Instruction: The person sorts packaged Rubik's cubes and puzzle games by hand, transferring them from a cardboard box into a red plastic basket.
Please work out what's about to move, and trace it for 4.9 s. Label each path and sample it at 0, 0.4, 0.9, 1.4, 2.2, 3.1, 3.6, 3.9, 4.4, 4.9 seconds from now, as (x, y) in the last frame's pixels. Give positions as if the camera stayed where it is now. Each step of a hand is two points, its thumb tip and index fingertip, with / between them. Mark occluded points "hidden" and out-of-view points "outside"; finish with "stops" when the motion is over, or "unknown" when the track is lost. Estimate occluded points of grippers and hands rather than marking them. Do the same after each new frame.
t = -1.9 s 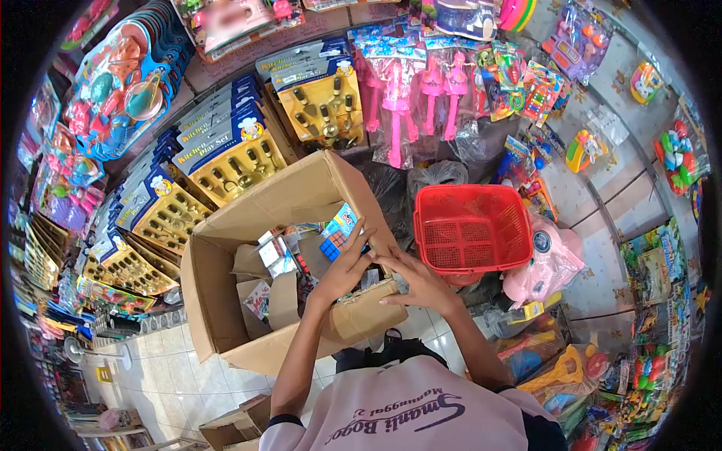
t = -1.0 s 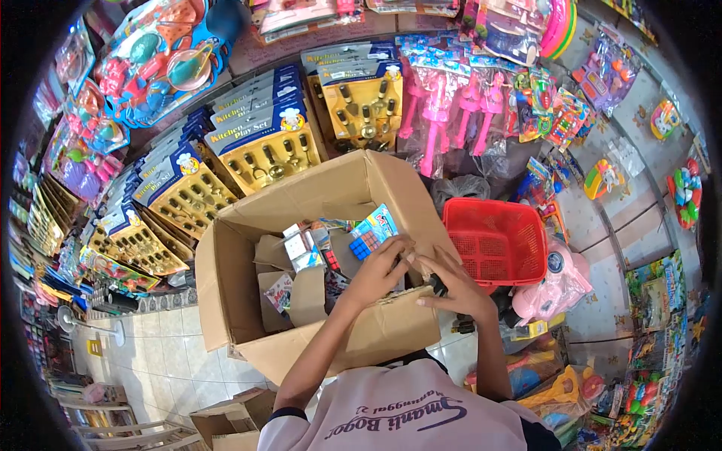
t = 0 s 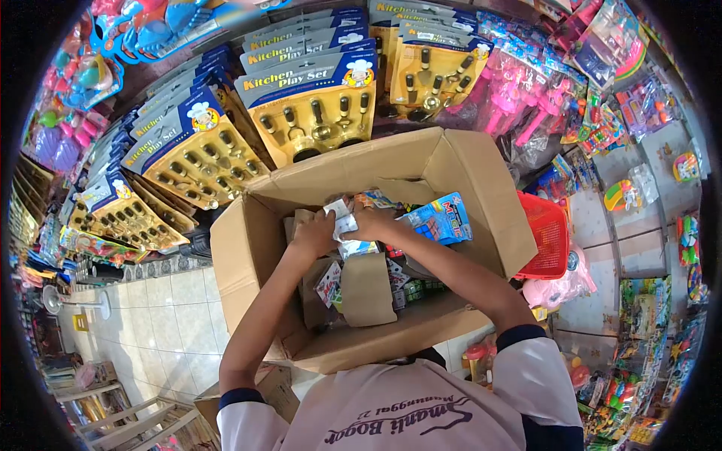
blue-and-white Rubik's cube pack (yellow face): (349, 230) (353, 227) (339, 210) (300, 210) (326, 199) (561, 282) (579, 264) (557, 249) (525, 243) (503, 251)
blue-and-white Rubik's cube pack (green face): hidden hidden hidden (338, 215) (404, 214) (576, 325) (584, 316) (582, 288) (563, 247) (522, 255)
left hand: (338, 248)/(329, 214) (342, 254)/(331, 212) (340, 199)/(323, 168) (300, 190)/(292, 182) (313, 175)/(310, 162) (580, 271)/(574, 257) (598, 257)/(590, 244) (573, 238)/(567, 232) (536, 230)/(527, 225) (511, 237)/(500, 231)
right hand: (344, 241)/(357, 201) (351, 241)/(361, 197) (351, 207)/(351, 175) (334, 221)/(333, 198) (425, 205)/(430, 199) (600, 317)/(599, 314) (602, 310)/(601, 308) (597, 282)/(596, 281) (569, 238)/(570, 237) (528, 244)/(527, 242)

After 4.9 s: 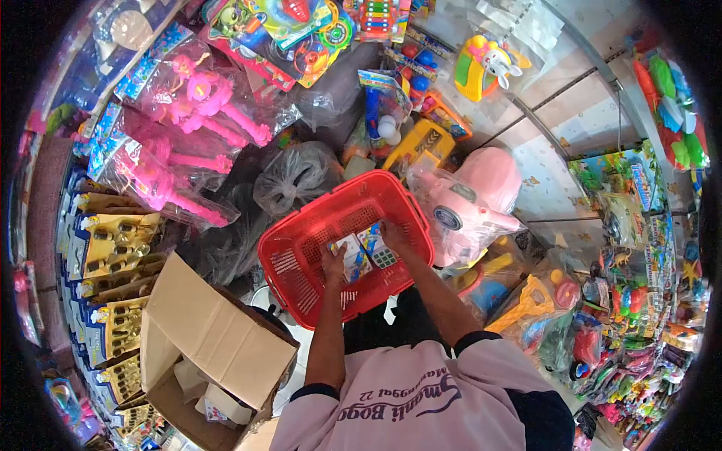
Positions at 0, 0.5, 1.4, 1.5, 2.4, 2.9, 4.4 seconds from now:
left hand: (344, 243)/(331, 240) (346, 242)/(333, 240) (315, 246)/(335, 244) (323, 246)/(340, 244) (356, 256)/(351, 251) stops
right hand: (378, 226)/(380, 220) (381, 260)/(382, 235) (359, 247)/(363, 247) (359, 246)/(363, 245) (385, 260)/(383, 239) (380, 264)/(383, 236) (385, 266)/(388, 242)

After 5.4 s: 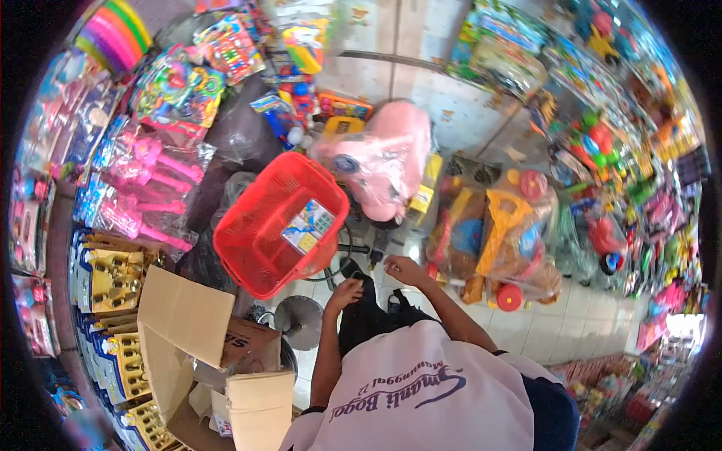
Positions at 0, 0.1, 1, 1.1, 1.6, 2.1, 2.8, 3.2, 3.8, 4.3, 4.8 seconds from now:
white-backed Rubik's cube pack (orange face): hidden hidden hidden hidden hidden hidden hidden outside (214, 430) (193, 450) (171, 444)
left hand: (363, 284)/(362, 288) (369, 305)/(364, 306) (355, 360)/(353, 359) (349, 366)/(345, 365) (337, 392)/(333, 389) (344, 417)/(339, 409) outside (192, 442)/(188, 430) (190, 427)/(183, 413) (186, 439)/(180, 424) (172, 436)/(168, 423)
right hand: (385, 271)/(387, 266) (403, 292)/(406, 286) (404, 327)/(408, 325) (397, 330)/(401, 326) (395, 384)/(396, 383) (384, 406)/(385, 403) (298, 447)/(296, 441) outside (220, 435)/(216, 423) (201, 445)/(188, 439) (172, 442)/(175, 436)

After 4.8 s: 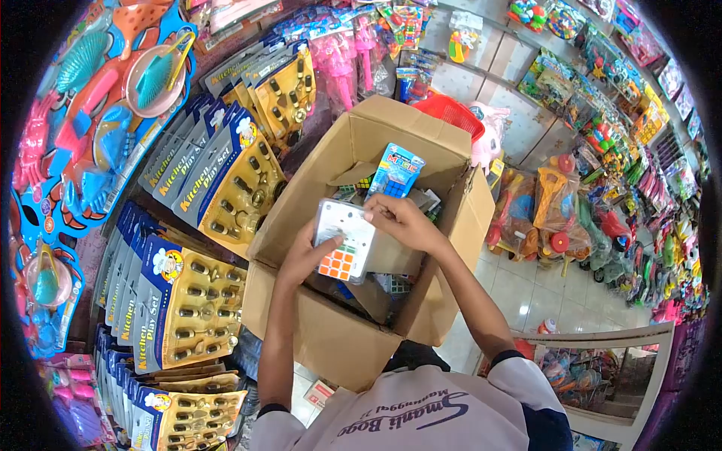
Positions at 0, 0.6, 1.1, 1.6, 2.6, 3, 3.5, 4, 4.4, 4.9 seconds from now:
white-backed Rubik's cube pack (orange face): (342, 240) (320, 215) (327, 221) (332, 222) (384, 240) (450, 270) (529, 262) (555, 227) (535, 174) (519, 134)
Magic Cube pack (red face): hidden hidden hidden (386, 267) (441, 234) (474, 253) (549, 258) (565, 228) (556, 183) (533, 138)
left hand: (339, 238)/(336, 218) (310, 215)/(306, 206) (321, 220)/(316, 210) (327, 220)/(320, 210) (377, 237)/(354, 213) (429, 263)/(434, 227) (514, 269)/(525, 245) (546, 230)/(541, 203) (532, 174)/(520, 165) (515, 140)/(509, 137)
right hand: (367, 219)/(370, 217) (396, 258)/(391, 234) (388, 274)/(385, 274) (389, 256)/(382, 254) (481, 255)/(489, 248) (496, 283)/(509, 276) (553, 282)/(558, 248) (560, 251)/(572, 225) (555, 197)/(559, 181) (537, 145)/(534, 137)

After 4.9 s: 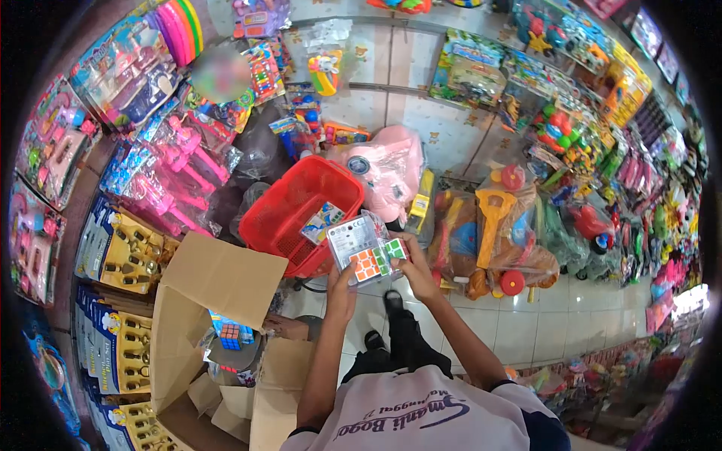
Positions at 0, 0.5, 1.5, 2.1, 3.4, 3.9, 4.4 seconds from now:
white-backed Rubik's cube pack (orange face): (357, 250) (327, 168) (289, 233) (286, 238) (289, 230) stops
Magic Cube pack (red face): (387, 246) (346, 172) (314, 212) (314, 233) (318, 223) stops
left hand: (352, 262)/(351, 248) (324, 190)/(328, 188) (297, 245)/(291, 242) (301, 255)/(283, 246) (313, 255)/(303, 241) (316, 257)/(309, 242) (318, 254)/(309, 241)
right hand: (393, 261)/(394, 238) (355, 179)/(352, 171) (313, 219)/(320, 211) (316, 241)/(320, 226) (316, 231)/(325, 218) stops

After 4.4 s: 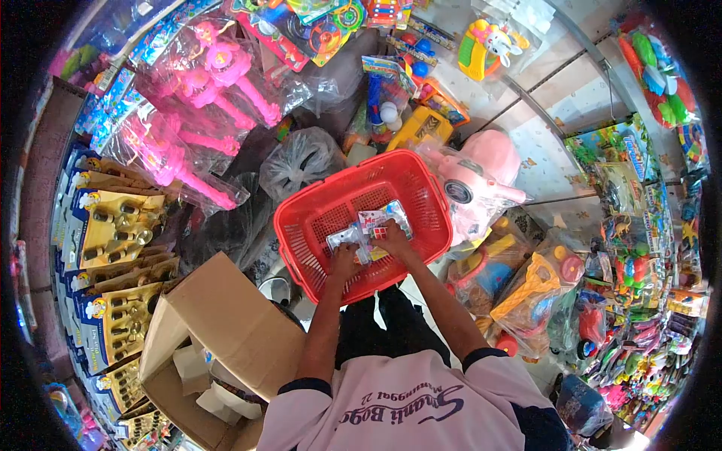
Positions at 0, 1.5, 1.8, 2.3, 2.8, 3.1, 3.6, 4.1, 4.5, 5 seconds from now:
Magic Cube pack (red face): (376, 229) (375, 225) (373, 226) (374, 225) (372, 228) (372, 216) (369, 195) (373, 196) stops
left hand: (360, 267)/(356, 245) (353, 270)/(346, 247) (358, 269)/(346, 247) (358, 269)/(349, 246) (369, 255)/(365, 234) (362, 223)/(362, 218) (361, 208)/(357, 202) (362, 208)/(356, 208) (354, 204)/(357, 199) (351, 192)/(358, 198)
right hand: (369, 243)/(386, 225) (367, 235)/(378, 220) (365, 241)/(379, 224) (366, 239)/(378, 224) (370, 237)/(379, 228) (378, 233)/(381, 212) (387, 198)/(376, 180) (386, 200)/(388, 178) stops

